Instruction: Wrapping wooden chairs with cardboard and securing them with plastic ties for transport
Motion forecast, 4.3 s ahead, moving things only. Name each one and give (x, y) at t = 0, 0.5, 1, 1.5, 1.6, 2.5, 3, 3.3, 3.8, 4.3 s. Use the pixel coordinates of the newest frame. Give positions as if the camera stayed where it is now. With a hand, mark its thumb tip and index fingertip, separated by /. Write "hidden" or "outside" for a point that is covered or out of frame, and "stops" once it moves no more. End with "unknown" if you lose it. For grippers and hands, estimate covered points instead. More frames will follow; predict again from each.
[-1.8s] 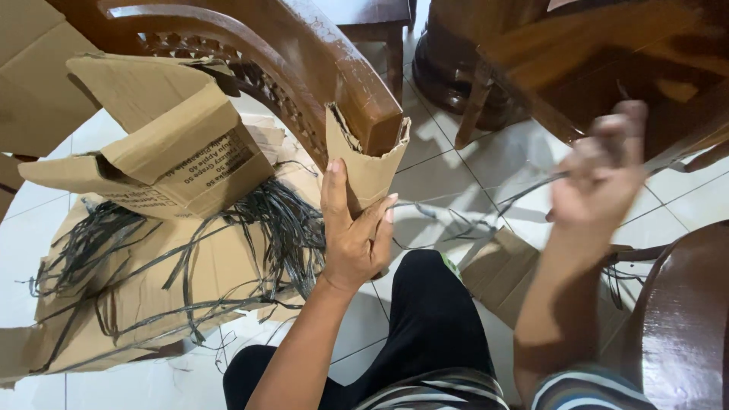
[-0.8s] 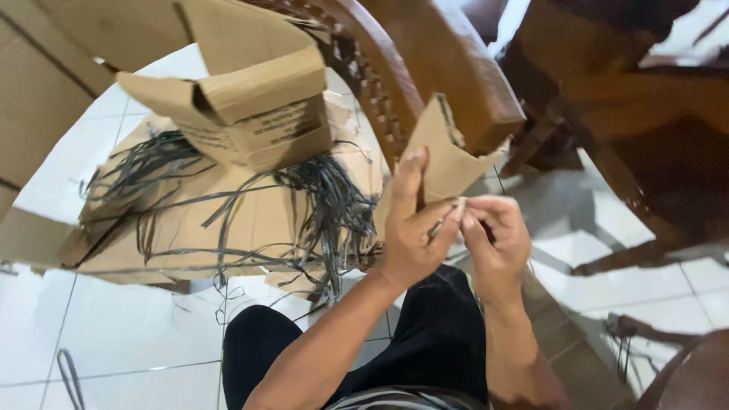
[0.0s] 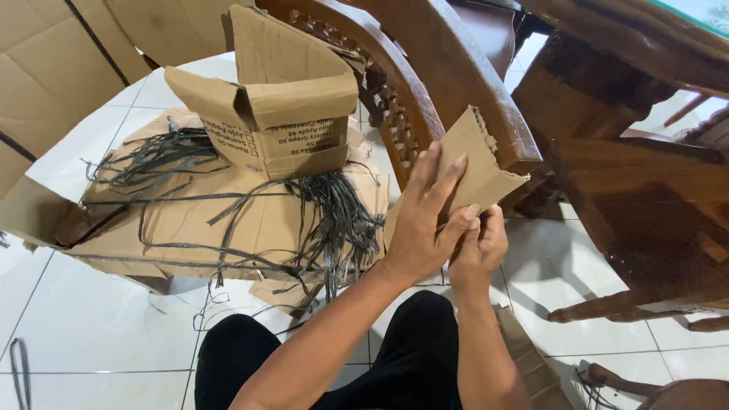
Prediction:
folded cardboard strip: (465, 182) (470, 189) (466, 190) (464, 186) (462, 184) (461, 175) (476, 187) (487, 179) (466, 176) (461, 184)
black plastic tie: (474, 230) (496, 232) (477, 237) (459, 242) (463, 244) (449, 235) (430, 151) (430, 152) (428, 167) (438, 204)
left hand: (474, 209)/(461, 159) (469, 227)/(449, 173) (450, 219)/(440, 186) (453, 215)/(436, 178) (451, 212)/(435, 175) (435, 137)/(436, 139) (406, 142)/(416, 147) (404, 144)/(417, 152) (406, 166)/(421, 183) (433, 225)/(442, 239)
right hand: (469, 216)/(459, 208) (495, 221)/(498, 203) (442, 212)/(469, 199) (479, 216)/(461, 226) (498, 203)/(480, 205) (526, 159)/(522, 141) (529, 199)/(527, 170) (467, 208)/(525, 204) (436, 213)/(455, 195) (441, 213)/(453, 199)

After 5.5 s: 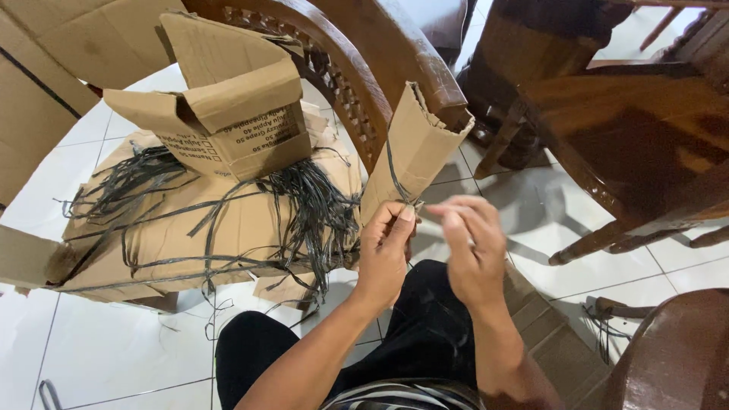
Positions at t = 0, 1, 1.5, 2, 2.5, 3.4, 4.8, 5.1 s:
black plastic tie: (404, 196) (400, 194) (411, 189) (421, 185) (420, 186) (400, 171) (407, 165) (411, 170)
left hand: (408, 210)/(416, 224) (409, 192)/(409, 212) (414, 186)/(408, 209) (416, 190)/(415, 182) (421, 195)/(423, 199) (376, 172)/(381, 172) (375, 186)/(386, 194) (424, 206)/(433, 212)
right hand: (444, 218)/(427, 211) (409, 238)/(412, 251) (443, 200)/(423, 184) (454, 200)/(446, 179) (422, 206)/(434, 199) (504, 144)/(497, 167) (432, 165)/(450, 191) (433, 184)/(433, 191)

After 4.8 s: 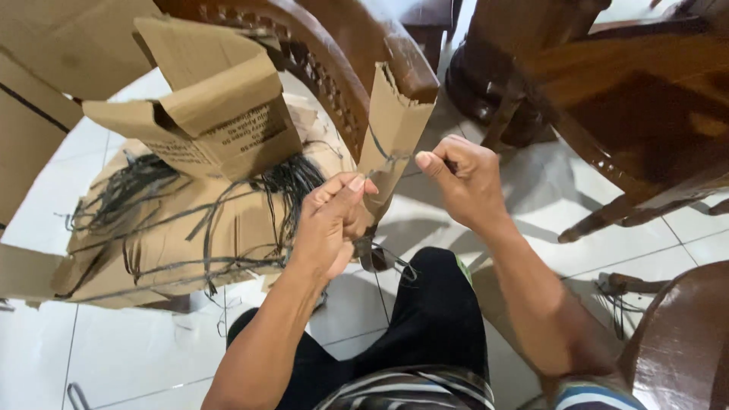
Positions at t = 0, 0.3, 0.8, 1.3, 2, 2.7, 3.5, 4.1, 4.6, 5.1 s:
black plastic tie: (391, 158) (395, 164) (398, 169) (395, 170) (399, 170) (405, 171) (396, 175) (395, 173) (400, 171) (375, 173)
left hand: (361, 183)/(373, 189) (410, 198)/(421, 204) (427, 204)/(432, 210) (393, 206)/(403, 203) (408, 186)/(404, 199) (418, 188)/(418, 198) (394, 195)/(404, 194) (399, 197)/(412, 198) (384, 203)/(375, 200) (358, 212)/(347, 214)
right hand: (416, 156)/(437, 180) (420, 175)/(421, 182) (415, 189)/(413, 201) (418, 211)/(399, 191) (419, 220)/(405, 208) (432, 168)/(430, 164) (405, 179)/(404, 194) (408, 182)/(403, 187) (425, 144)/(428, 155) (409, 121)/(409, 132)

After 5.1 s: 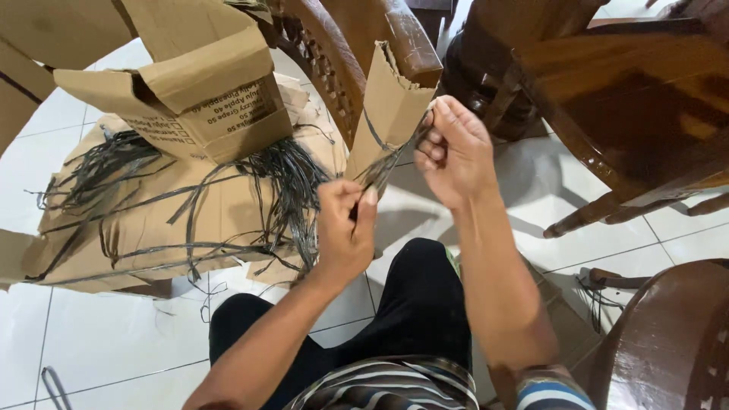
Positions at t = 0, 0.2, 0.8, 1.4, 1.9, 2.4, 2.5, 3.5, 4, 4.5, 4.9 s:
folded cardboard strip: (385, 116) (385, 116) (416, 129) (431, 130) (436, 127) (464, 183) stops
black plastic tie: (393, 155) (488, 214) stops
looped black plastic tie: (55, 388) (55, 388) (55, 388) (55, 388) (55, 388) (55, 388) (55, 388) (55, 388) (71, 407) (160, 396) outside
left hand: (371, 194)/(359, 194) (317, 213)/(309, 210) (406, 243)/(388, 207) (385, 226)/(367, 187) (378, 203)/(368, 168) (358, 285)/(359, 271) (323, 294)/(324, 287) outside outside (268, 394)/(272, 393) (257, 373)/(242, 359)
right hand: (439, 101)/(437, 114) (479, 116)/(472, 106) (379, 192)/(432, 152) (377, 227)/(395, 195) (387, 207)/(394, 223) (403, 243)/(402, 222) (408, 246)/(409, 226) (481, 229)/(473, 234) (432, 263)/(439, 262) (408, 277)/(409, 271) (439, 274)/(441, 267)

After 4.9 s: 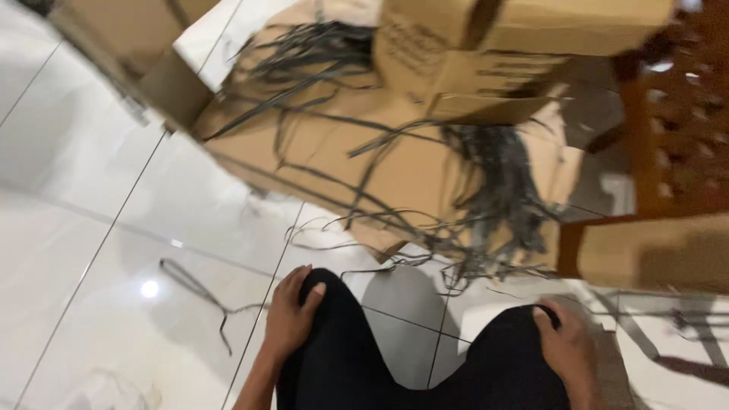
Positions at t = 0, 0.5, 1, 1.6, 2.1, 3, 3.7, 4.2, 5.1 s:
printed cardboard box: (490, 51) (490, 51) (490, 51) (490, 51) (490, 51) (490, 51) (526, 52) (600, 4) outside
left hand: (321, 291)/(311, 269) (344, 282)/(341, 267) (358, 306)/(355, 265) (337, 298)/(330, 273) (326, 266)/(319, 246) (351, 294)/(348, 281) (501, 78)/(510, 48) outside (644, 75)/(555, 99)
right hand: (539, 313)/(540, 306) (536, 317)/(537, 308) (535, 316)/(539, 308) (536, 325)/(544, 312) (533, 354)/(525, 339) (557, 325)/(547, 318) (529, 337)/(526, 339) outside outside

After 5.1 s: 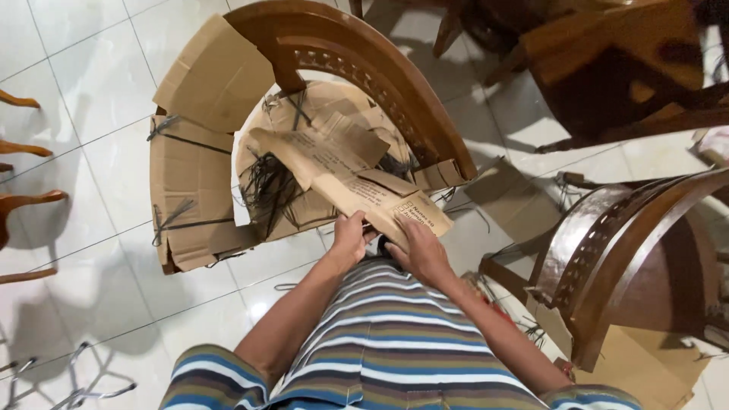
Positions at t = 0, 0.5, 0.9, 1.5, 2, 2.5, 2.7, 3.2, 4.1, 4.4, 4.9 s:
printed cardboard box: (347, 182) (385, 164) (372, 176) (334, 213) (327, 227) (346, 122) (377, 99) (371, 99) (361, 102) (366, 98) (372, 96)
left hand: (363, 208)/(356, 208) (330, 206)/(337, 209) (318, 153)/(335, 172) (312, 153)/(296, 167) (290, 160)/(263, 183) (345, 40)/(342, 25) (387, 13)/outside (379, 8)/outside (337, 50)/(349, 7) (340, 37)/(344, 13) (357, 59)/outside
right hand: (389, 250)/(396, 217) (442, 206)/(441, 193) (388, 215)/(386, 193) (355, 248)/(346, 227) (366, 273)/(369, 252) (430, 202)/(457, 163) (458, 166)/(485, 133) (460, 149)/(465, 142) (432, 138)/(458, 147) (437, 146)/(459, 146) (427, 147)/(471, 120)

